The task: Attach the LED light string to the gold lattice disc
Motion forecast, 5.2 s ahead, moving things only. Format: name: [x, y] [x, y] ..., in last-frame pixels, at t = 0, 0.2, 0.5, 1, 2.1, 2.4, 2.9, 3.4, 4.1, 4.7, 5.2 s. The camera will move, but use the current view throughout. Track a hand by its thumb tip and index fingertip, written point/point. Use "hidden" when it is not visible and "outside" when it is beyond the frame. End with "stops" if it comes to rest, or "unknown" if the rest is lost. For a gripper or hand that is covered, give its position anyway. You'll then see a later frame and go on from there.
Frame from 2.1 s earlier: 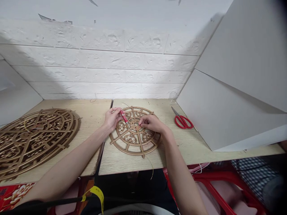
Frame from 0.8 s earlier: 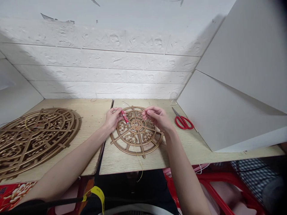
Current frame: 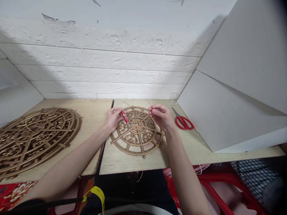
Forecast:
right hand: [151, 111]/[152, 108] [151, 110]/[152, 106] [152, 108]/[153, 105] [152, 108]/[153, 106] [154, 108]/[155, 106] [152, 110]/[153, 107] [155, 107]/[155, 106] [159, 103]/[156, 108] [158, 102]/[157, 107] [158, 103]/[158, 109] [160, 102]/[159, 109]

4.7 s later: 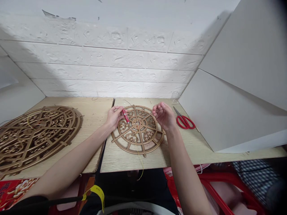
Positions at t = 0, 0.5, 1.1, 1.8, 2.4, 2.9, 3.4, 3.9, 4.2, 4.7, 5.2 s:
thin gold string: [153, 112] [152, 113] [152, 113] [153, 113] [154, 113] [150, 110] [150, 110] [132, 125] stops
right hand: [160, 102]/[159, 108] [161, 101]/[160, 108] [161, 101]/[161, 110] [162, 101]/[161, 109] [163, 101]/[161, 107] [153, 109]/[154, 105] [151, 108]/[152, 106] [132, 124]/[130, 121] [129, 124]/[129, 117] [128, 124]/[127, 118] [131, 122]/[132, 114]

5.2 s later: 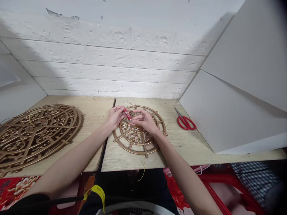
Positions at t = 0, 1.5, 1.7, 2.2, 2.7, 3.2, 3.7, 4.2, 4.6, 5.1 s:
thin gold string: [133, 124] [132, 123] [132, 123] [132, 122] [128, 124] [127, 124] [127, 124] [127, 124] [146, 128] [142, 126]
right hand: [132, 121]/[133, 113] [129, 122]/[129, 119] [131, 121]/[130, 119] [130, 120]/[130, 118] [127, 123]/[123, 117] [126, 124]/[122, 120] [127, 124]/[122, 121] [126, 124]/[122, 120] [127, 124]/[123, 118] [148, 115]/[142, 118]

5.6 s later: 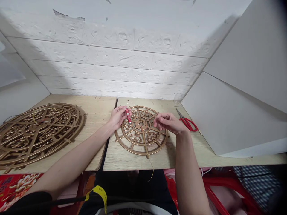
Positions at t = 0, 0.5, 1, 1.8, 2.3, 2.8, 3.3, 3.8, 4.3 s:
thin gold string: [153, 124] [159, 124] [152, 128] [153, 127] [149, 124] [148, 118] [149, 118] [135, 125] [134, 126]
right hand: [160, 119]/[155, 122] [165, 121]/[160, 120] [156, 130]/[152, 127] [159, 130]/[157, 127] [152, 122]/[149, 118] [151, 115]/[150, 114] [152, 113]/[151, 112] [133, 122]/[134, 123] [132, 124]/[136, 125]

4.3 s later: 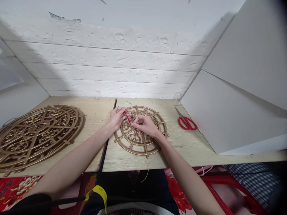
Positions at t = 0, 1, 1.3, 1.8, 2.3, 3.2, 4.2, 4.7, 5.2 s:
right hand: [131, 124]/[135, 125] [132, 125]/[129, 124] [132, 125]/[130, 126] [133, 124]/[132, 125] [133, 122]/[131, 122] [132, 124]/[127, 123] stops

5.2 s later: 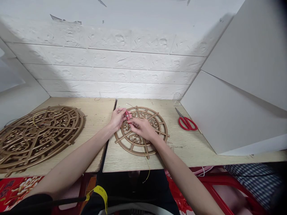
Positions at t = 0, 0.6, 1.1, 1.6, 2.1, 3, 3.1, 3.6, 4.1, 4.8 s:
thin gold string: [130, 125] [130, 125] [132, 121] [140, 118] [134, 121] [129, 125] [129, 124] [127, 124] stops
right hand: [131, 125]/[127, 124] [131, 126]/[129, 126] [132, 120]/[131, 119] [139, 113]/[143, 115] [132, 119]/[133, 120] [127, 125]/[129, 125] [128, 124]/[130, 125] [128, 125]/[123, 122] stops

